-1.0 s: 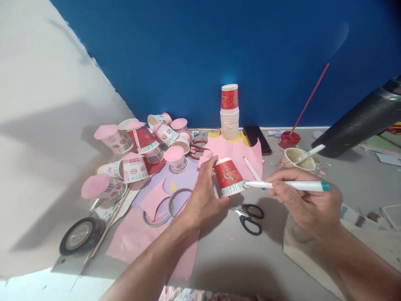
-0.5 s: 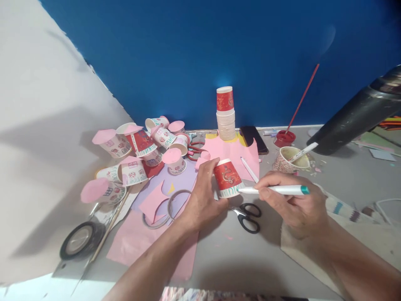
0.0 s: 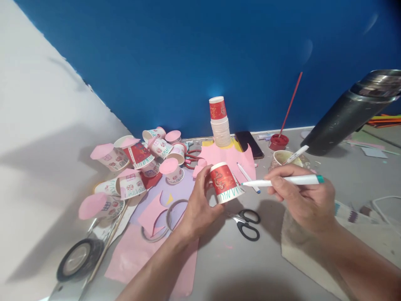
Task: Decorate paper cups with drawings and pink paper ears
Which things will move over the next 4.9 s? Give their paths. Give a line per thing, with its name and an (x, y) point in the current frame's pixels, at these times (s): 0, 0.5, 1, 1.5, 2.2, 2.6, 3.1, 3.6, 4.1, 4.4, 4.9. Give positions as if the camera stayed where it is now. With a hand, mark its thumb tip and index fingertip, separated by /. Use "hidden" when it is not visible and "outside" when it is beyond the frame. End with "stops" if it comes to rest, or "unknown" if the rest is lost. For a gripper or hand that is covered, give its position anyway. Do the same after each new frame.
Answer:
red paper cup with green rim drawings: (225, 182) (217, 175) (206, 171) (202, 171) (217, 176) (217, 177) (221, 177) (220, 178) (226, 183) (228, 182) (220, 179)
white marker with green end: (283, 181) (276, 173) (239, 182) (236, 183) (244, 183) stops
left hand: (225, 204)/(213, 167) (225, 195)/(206, 164) (188, 168)/(212, 173) (188, 171)/(212, 179) (223, 193)/(201, 163) (224, 193)/(204, 164) (226, 196)/(207, 165) (223, 197)/(216, 170) (231, 206)/(221, 170) (226, 203)/(215, 162) (214, 196)/(213, 163)
right hand: (270, 177)/(266, 185) (261, 175)/(257, 175) (241, 197)/(232, 185) (240, 196)/(231, 185) (242, 196)/(235, 189) (243, 197)/(236, 190) (243, 198)/(236, 189) (244, 198)/(237, 191) (233, 205)/(233, 172) (240, 194)/(235, 166) (247, 183)/(242, 166)

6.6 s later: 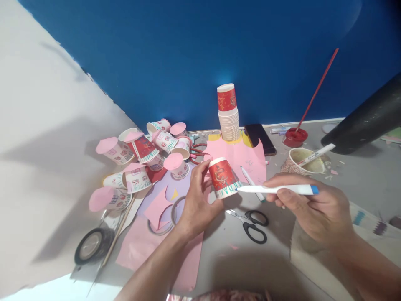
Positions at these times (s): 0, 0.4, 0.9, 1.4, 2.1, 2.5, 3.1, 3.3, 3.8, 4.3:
red paper cup with green rim drawings: (224, 177) (224, 178) (226, 179) (228, 181) (232, 183) (230, 180) (215, 176) (213, 174) (215, 176) (220, 180)
white marker with blue end: (279, 190) (283, 186) (282, 187) (286, 186) (283, 192) (292, 183) (263, 177) (257, 176) (260, 179) (260, 179)
white marker with red stains: (316, 156) (316, 156) (316, 156) (316, 156) (316, 156) (316, 156) (316, 156) (316, 156) (308, 152) (311, 151)
left hand: (230, 195)/(213, 163) (232, 195)/(213, 163) (233, 199)/(215, 164) (232, 200)/(216, 166) (235, 202)/(221, 168) (234, 200)/(216, 166) (214, 180)/(207, 165) (212, 176)/(211, 164) (211, 178)/(212, 165) (215, 179)/(218, 166)
right hand: (274, 190)/(265, 186) (280, 184)/(270, 183) (278, 184)/(272, 187) (280, 183)/(275, 192) (276, 184)/(273, 196) (291, 177)/(284, 188) (260, 179)/(255, 172) (259, 182)/(260, 179) (304, 150)/(302, 155) (304, 147)/(318, 162)

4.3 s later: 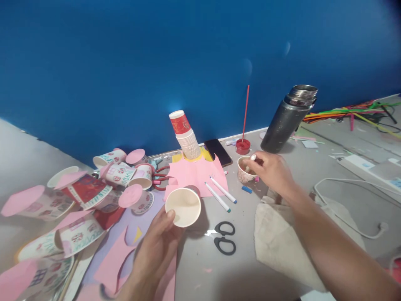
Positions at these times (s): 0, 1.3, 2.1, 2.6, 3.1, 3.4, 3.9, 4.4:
red paper cup with green rim drawings: (183, 207) (189, 211) (209, 212) (203, 209) (190, 210) stops
white marker with red stains: (252, 160) (278, 149) (216, 183) (213, 183) (237, 211) (229, 227) (227, 227) (230, 222)
left hand: (175, 207)/(181, 191) (185, 220)/(188, 196) (216, 248)/(195, 193) (209, 238)/(189, 193) (200, 224)/(178, 191) (199, 226)/(179, 191) (199, 227)/(181, 192) (202, 225)/(182, 195)
right hand: (246, 158)/(258, 168) (272, 143)/(286, 152) (220, 240)/(209, 185) (219, 221)/(212, 177) (233, 220)/(225, 215) (221, 233)/(217, 235) (219, 231)/(216, 234) (221, 224)/(220, 228)

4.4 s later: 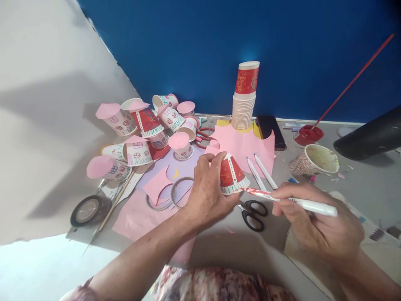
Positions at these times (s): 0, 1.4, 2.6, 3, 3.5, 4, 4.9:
red paper cup with green rim drawings: (233, 174) (236, 172) (242, 173) (244, 172) (258, 180) (246, 181) (239, 177)
white marker with red stains: (290, 201) (309, 193) (320, 184) (329, 181) (282, 159) (280, 166) (298, 205)
left hand: (237, 190)/(228, 155) (240, 187)/(232, 155) (248, 189)/(230, 155) (249, 191)/(231, 154) (266, 214)/(245, 160) (251, 207)/(240, 159) (248, 197)/(235, 159)
right hand: (277, 198)/(272, 201) (295, 188)/(287, 191) (313, 177)/(302, 191) (326, 173)/(310, 185) (262, 208)/(271, 155) (266, 198)/(268, 166) (278, 199)/(277, 200)

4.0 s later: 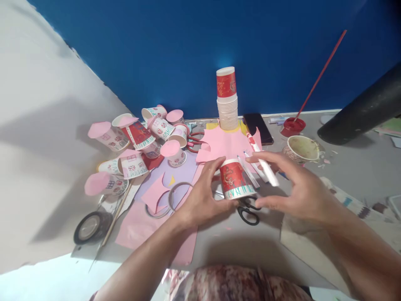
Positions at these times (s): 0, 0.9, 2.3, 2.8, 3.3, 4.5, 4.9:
red paper cup with green rim drawings: (235, 179) (228, 176) (234, 176) (235, 174) (236, 173) (228, 165) (237, 174)
white marker with red stains: (262, 161) (254, 195) hidden hidden hidden hidden (289, 135)
left hand: (242, 203)/(227, 159) (239, 194)/(223, 160) (247, 196)/(226, 162) (247, 196)/(225, 162) (246, 193)/(223, 161) (235, 186)/(212, 153) (240, 200)/(225, 159)
right hand: (254, 192)/(251, 162) (259, 191)/(259, 193) (278, 171)/(281, 186) (292, 160)/(292, 176) (294, 157)/(293, 175) (295, 150)/(284, 152) (250, 201)/(245, 152)

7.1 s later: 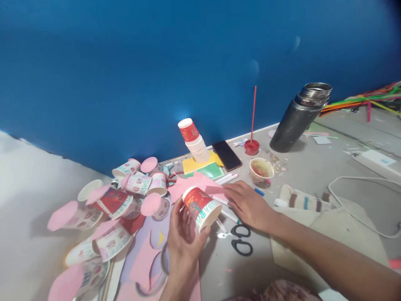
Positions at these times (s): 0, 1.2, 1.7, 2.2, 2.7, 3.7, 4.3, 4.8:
red paper cup with green rim drawings: (200, 207) (209, 211) (181, 206) (184, 212) (198, 218) (197, 219) (191, 210) (196, 219)
white marker with pink end: (227, 179) (221, 183) (226, 174) (221, 194) (227, 218) (239, 213) (237, 199) (242, 209)
teal marker cap: hidden (213, 187) (216, 169) (212, 190) (212, 220) (212, 243) (214, 251) (214, 251)
pink paper sheet with scalloped cut edges: (199, 184) (200, 193) stops
left hand: (206, 222)/(182, 199) (210, 223)/(194, 199) (182, 222)/(163, 198) (191, 222)/(173, 206) (207, 229)/(200, 212) (205, 243)/(207, 238) (199, 216)/(182, 196) (202, 239)/(181, 205)
right hand: (229, 201)/(221, 194) (232, 186)/(228, 186) (229, 179)/(231, 178) (228, 199)/(230, 200) (229, 216)/(232, 223) (235, 212)/(226, 205) (235, 199)/(232, 200) (234, 207)/(233, 210)

